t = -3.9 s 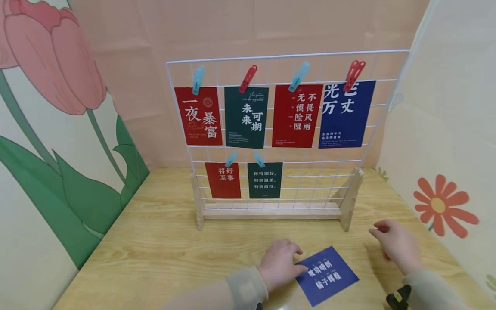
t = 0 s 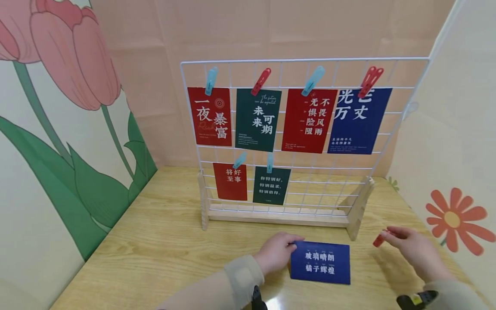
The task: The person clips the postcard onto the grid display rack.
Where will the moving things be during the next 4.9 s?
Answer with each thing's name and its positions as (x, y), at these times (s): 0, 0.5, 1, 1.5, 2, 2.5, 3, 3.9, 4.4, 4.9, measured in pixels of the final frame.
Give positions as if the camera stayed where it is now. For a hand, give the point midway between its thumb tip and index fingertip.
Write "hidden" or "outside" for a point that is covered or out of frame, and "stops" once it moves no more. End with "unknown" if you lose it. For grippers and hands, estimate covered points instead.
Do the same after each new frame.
blue postcard with white text: (320, 262) (320, 256) (320, 251) (319, 228) (319, 210) (322, 199) (324, 191) (324, 185) stops
red plastic clothespin: (382, 238) (371, 228) (372, 217) (364, 204) (360, 190) (357, 178) (352, 170) (346, 164) (342, 164) (340, 166)
left hand: (310, 243) (305, 239) (304, 233) (301, 212) (304, 196) (306, 187) (309, 180) (313, 174) stops
right hand: (393, 229) (388, 221) (388, 213) (381, 201) (377, 188) (376, 175) (370, 167) (363, 160) (360, 159) (358, 159)

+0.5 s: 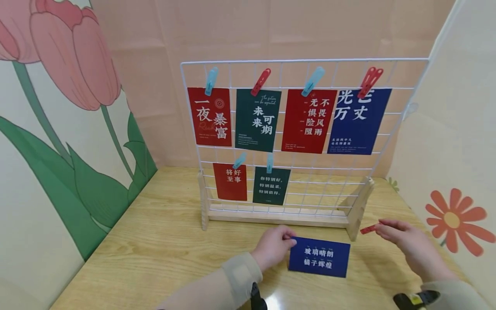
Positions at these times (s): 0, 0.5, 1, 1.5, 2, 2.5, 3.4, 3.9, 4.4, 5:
blue postcard with white text: (319, 257) (319, 251) (319, 228) (319, 210) (322, 199) (323, 192) (324, 185) stops
red plastic clothespin: (370, 228) (371, 217) (364, 205) (360, 190) (357, 178) (352, 170) (346, 164) (342, 165) stops
left hand: (305, 240) (303, 234) (301, 212) (304, 196) (306, 187) (309, 181) (313, 174) stops
right hand: (388, 221) (388, 213) (381, 201) (377, 188) (375, 176) (370, 167) (363, 160) (360, 159) (357, 159) (356, 159)

